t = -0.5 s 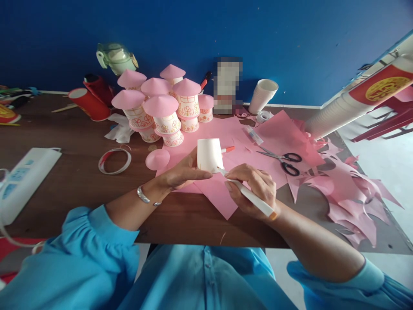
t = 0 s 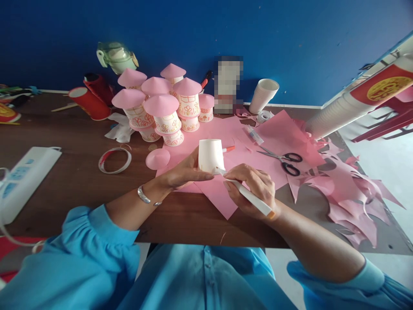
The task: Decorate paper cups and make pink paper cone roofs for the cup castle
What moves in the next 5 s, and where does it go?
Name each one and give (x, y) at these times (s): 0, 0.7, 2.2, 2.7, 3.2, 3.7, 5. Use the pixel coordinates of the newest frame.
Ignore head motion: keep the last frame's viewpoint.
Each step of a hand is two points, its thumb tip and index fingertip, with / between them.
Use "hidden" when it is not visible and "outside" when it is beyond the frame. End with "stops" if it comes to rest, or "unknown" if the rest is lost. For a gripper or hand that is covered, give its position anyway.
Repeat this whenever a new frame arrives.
left hand: (217, 178)/(228, 145) (218, 178)/(228, 145) (210, 173)/(224, 147) (216, 180)/(226, 145) (219, 180)/(228, 149) stops

